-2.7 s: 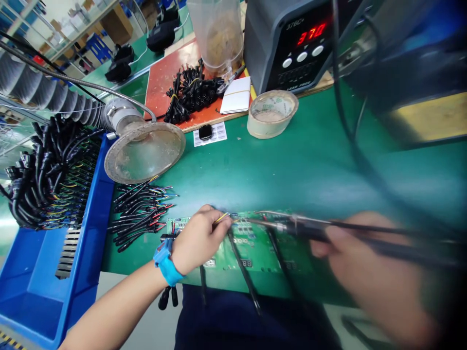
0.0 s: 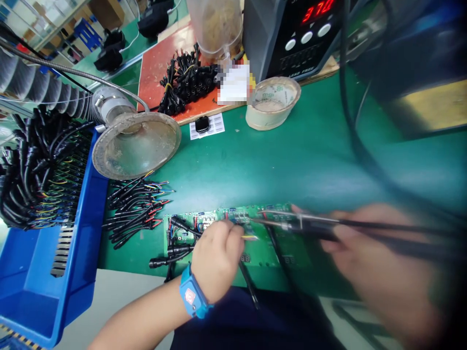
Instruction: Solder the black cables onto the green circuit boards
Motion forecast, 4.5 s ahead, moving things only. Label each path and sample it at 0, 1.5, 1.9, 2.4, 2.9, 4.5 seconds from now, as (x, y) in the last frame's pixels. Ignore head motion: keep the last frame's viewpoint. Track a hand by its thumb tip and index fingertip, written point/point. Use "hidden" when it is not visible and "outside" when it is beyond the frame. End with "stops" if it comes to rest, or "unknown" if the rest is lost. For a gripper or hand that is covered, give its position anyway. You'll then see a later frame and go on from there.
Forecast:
soldering iron: (321, 228) (321, 235) (322, 234) (323, 234) (334, 239) hidden
black cable with yellow and blue wire ends: (243, 236) (243, 230) (245, 232) (247, 235) (247, 233) (227, 206)
left hand: (239, 238)/(243, 229) (234, 231)/(239, 228) (235, 232)/(239, 228) (236, 235)/(241, 227) (235, 235)/(241, 228) (241, 205)/(246, 200)
right hand: (327, 221)/(353, 229) (328, 232)/(351, 241) (328, 232)/(347, 241) (327, 232)/(346, 243) (347, 235)/(370, 253) unknown

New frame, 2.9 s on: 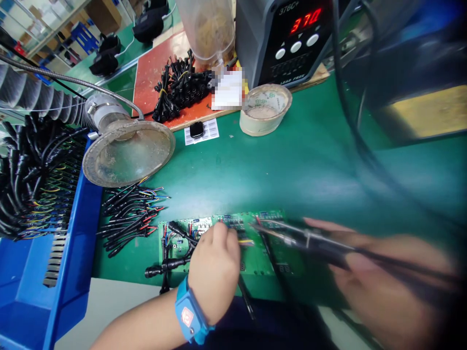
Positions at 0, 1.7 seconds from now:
black cable with yellow and blue wire ends: (242, 240) (220, 214)
left hand: (230, 243)/(235, 236) (234, 213)/(239, 207)

